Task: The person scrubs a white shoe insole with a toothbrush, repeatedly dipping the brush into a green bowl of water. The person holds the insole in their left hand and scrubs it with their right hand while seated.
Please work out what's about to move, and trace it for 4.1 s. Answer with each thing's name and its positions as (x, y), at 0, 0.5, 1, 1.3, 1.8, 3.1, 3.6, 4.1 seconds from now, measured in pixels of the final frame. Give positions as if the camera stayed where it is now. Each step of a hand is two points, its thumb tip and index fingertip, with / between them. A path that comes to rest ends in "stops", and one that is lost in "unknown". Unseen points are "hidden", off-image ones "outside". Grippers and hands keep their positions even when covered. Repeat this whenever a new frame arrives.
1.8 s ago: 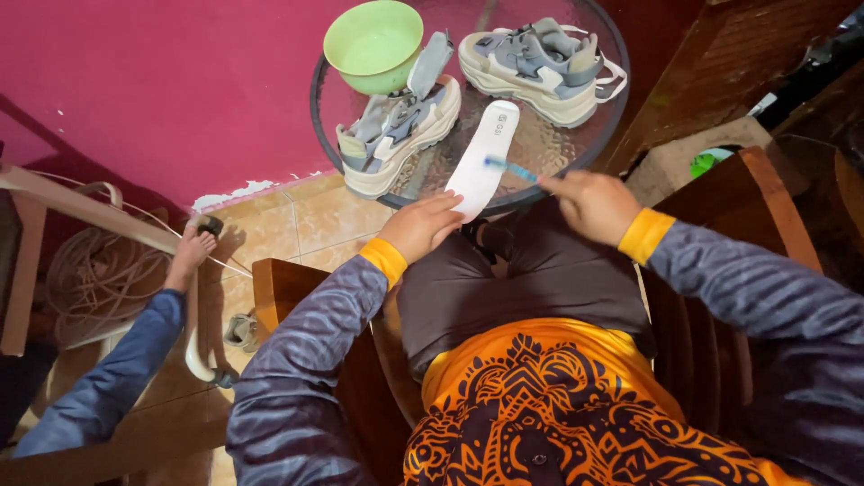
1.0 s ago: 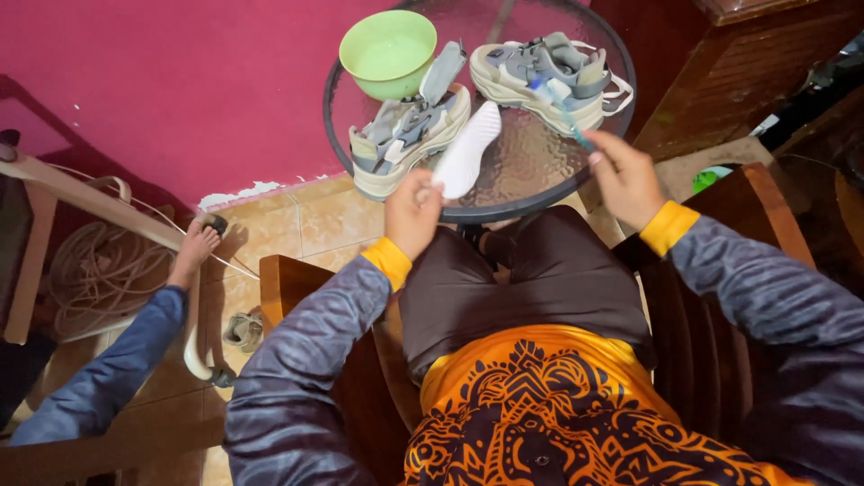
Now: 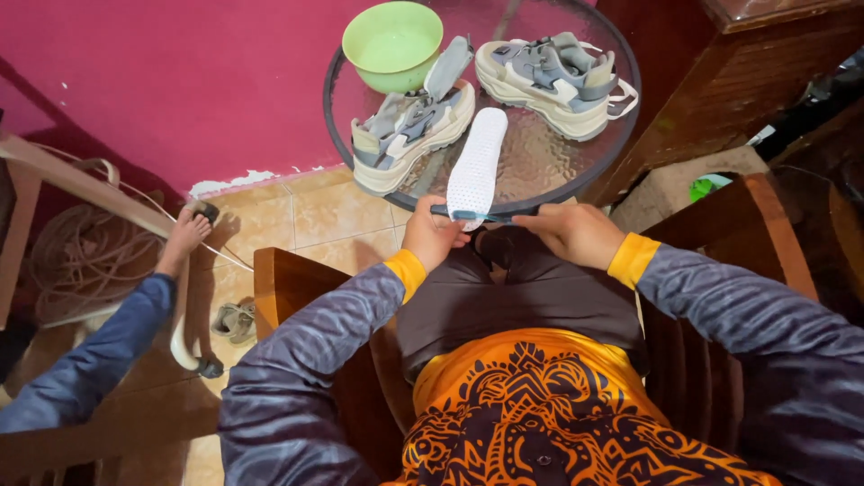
white shoe insole: (478, 166) (488, 171) (491, 173) (490, 169) (486, 169) (499, 174) (493, 174) (482, 167)
blue toothbrush: (491, 217) (493, 196) (507, 183) (530, 180) (494, 216) (495, 206) (538, 165) (451, 26)
left hand: (461, 222)/(443, 204) (465, 223)/(448, 204) (465, 225)/(453, 198) (466, 222)/(457, 198) (467, 223)/(453, 199) (469, 227)/(451, 194) (469, 227)/(465, 202) (469, 228)/(474, 214)
right hand: (540, 228)/(521, 221) (532, 206)/(514, 201) (551, 205)/(527, 194) (571, 202)/(552, 191) (543, 227)/(522, 220) (535, 222)/(518, 212) (578, 189)/(556, 175) (486, 41)/(474, 29)

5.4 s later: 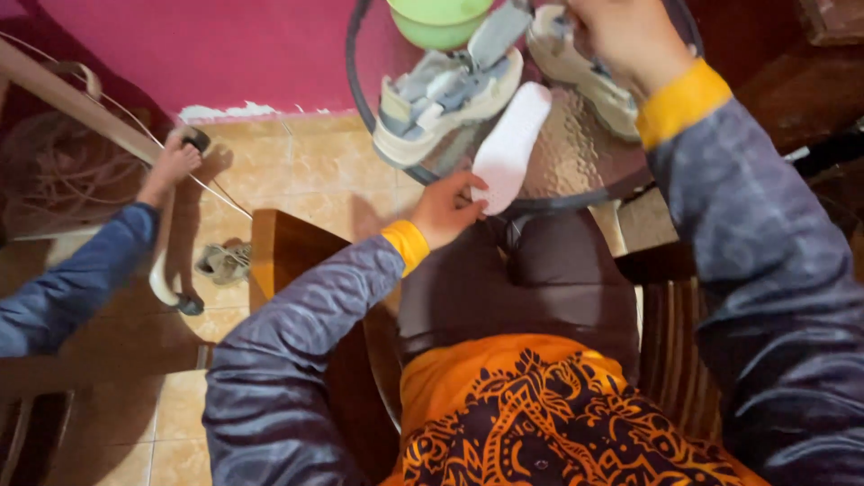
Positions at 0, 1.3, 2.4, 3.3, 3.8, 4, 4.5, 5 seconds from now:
white shoe insole: (510, 147) (523, 155) (520, 155) (516, 160) (521, 168) stops
blue toothbrush: hidden (534, 183) (557, 208) (550, 201) (571, 176) (541, 197) (572, 141) (549, 155)
left hand: (483, 203)/(484, 182) (490, 211)/(480, 181) (490, 211)/(478, 177) (495, 222)/(484, 170) (496, 231)/(501, 192) stops

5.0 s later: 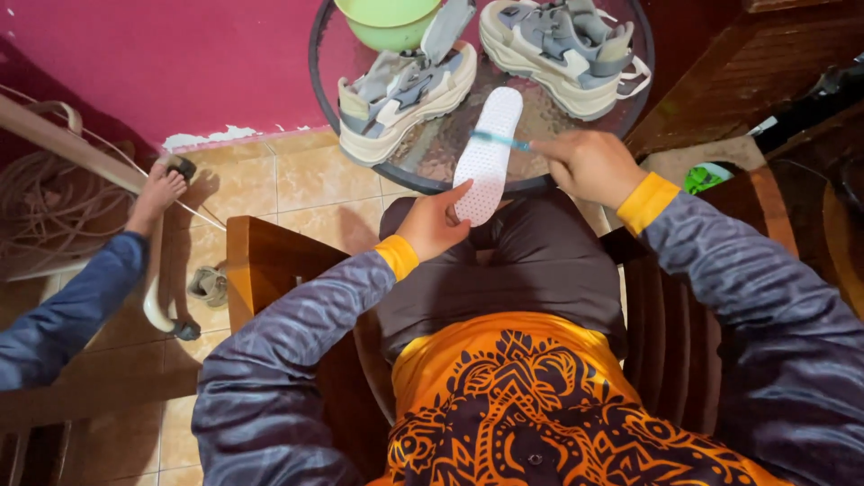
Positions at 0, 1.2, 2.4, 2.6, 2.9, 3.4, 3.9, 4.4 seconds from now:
blue toothbrush: (509, 142) (504, 128) (531, 165) (548, 144) (540, 159) (520, 163) (527, 174) (544, 161)
right hand: (554, 159)/(543, 150) (548, 139)/(543, 134) (572, 178)/(558, 169) (581, 168)/(566, 158) (578, 176)/(563, 166) (560, 182)/(543, 171) (569, 191)/(556, 181) (586, 180)/(569, 168)

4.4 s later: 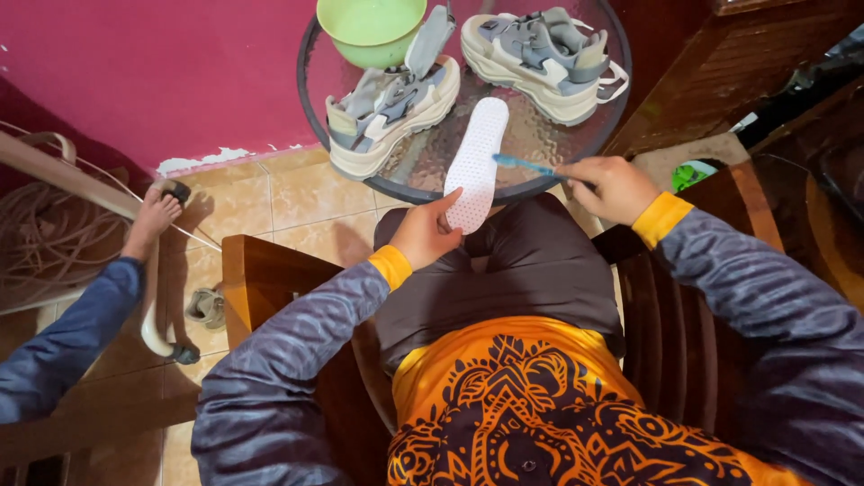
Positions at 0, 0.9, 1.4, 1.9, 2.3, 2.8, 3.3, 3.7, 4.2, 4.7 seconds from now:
blue toothbrush: (532, 166) (506, 194) (511, 171) (516, 164) (506, 179) (484, 200) (496, 188) (485, 195) (511, 160) (516, 162)
left hand: (458, 233)/(459, 190) (457, 232)/(459, 188) (456, 231)/(459, 188) (457, 231)/(460, 188) (456, 224)/(458, 187) (457, 224)/(442, 181) (459, 226)/(450, 191) (457, 224)/(448, 183) (455, 224)/(446, 179) (455, 224)/(457, 185)
right hand: (574, 183)/(557, 172) (554, 202)/(536, 192) (556, 190)/(536, 180) (554, 185)/(535, 174) (549, 194)/(533, 186) (539, 208)/(518, 199) (540, 197)/(520, 190) (536, 202)/(518, 195) (543, 183)/(527, 169) (552, 181)/(536, 168)

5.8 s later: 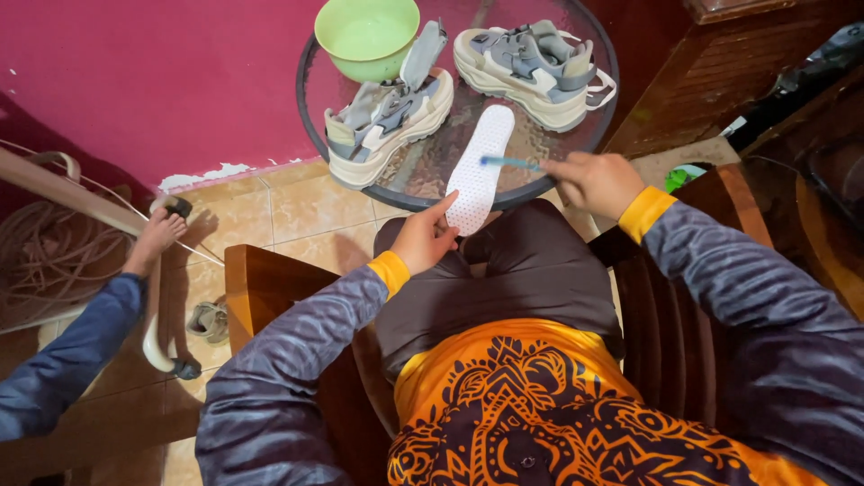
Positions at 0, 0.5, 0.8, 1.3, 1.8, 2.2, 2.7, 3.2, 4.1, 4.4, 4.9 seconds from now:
blue toothbrush: (517, 163) (529, 139) (505, 164) (520, 125) (527, 136) (533, 119) (532, 119) (529, 116) (512, 137) (497, 160) (510, 148)
right hand: (565, 182)/(542, 170) (565, 169)/(543, 151) (551, 186)/(527, 172) (554, 149)/(536, 136) (561, 152)/(547, 143) (572, 153)/(548, 136) (573, 152)/(554, 137) (571, 152)/(552, 139) (559, 166)/(538, 151) (544, 184)/(528, 174) (551, 171)/(538, 165)

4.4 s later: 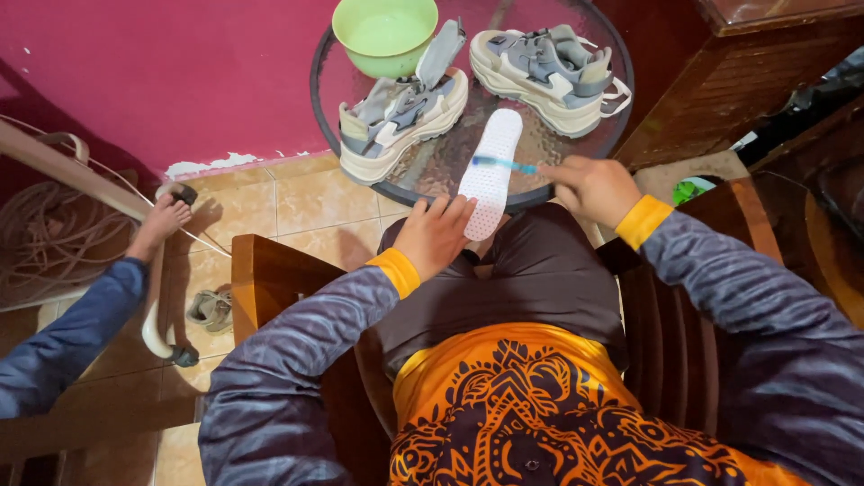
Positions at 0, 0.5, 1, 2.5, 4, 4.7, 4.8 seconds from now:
white shoe insole: (490, 173) (490, 174) (491, 179) stops
blue toothbrush: (510, 165) (524, 153) (506, 173) (523, 160) (522, 189) (539, 181) (540, 173)
left hand: (469, 238)/(474, 201) (472, 237)/(473, 200) (477, 239)/(477, 212) (475, 253)/(488, 214) (472, 250)/(488, 214) (478, 260)/(474, 213) (477, 258)/(471, 217)
right hand: (556, 190)/(540, 180) (564, 178)/(550, 171) (553, 192)/(543, 188) (556, 183)/(554, 175) (567, 192)/(563, 182) (573, 201)/(569, 197) (575, 195)/(570, 190)

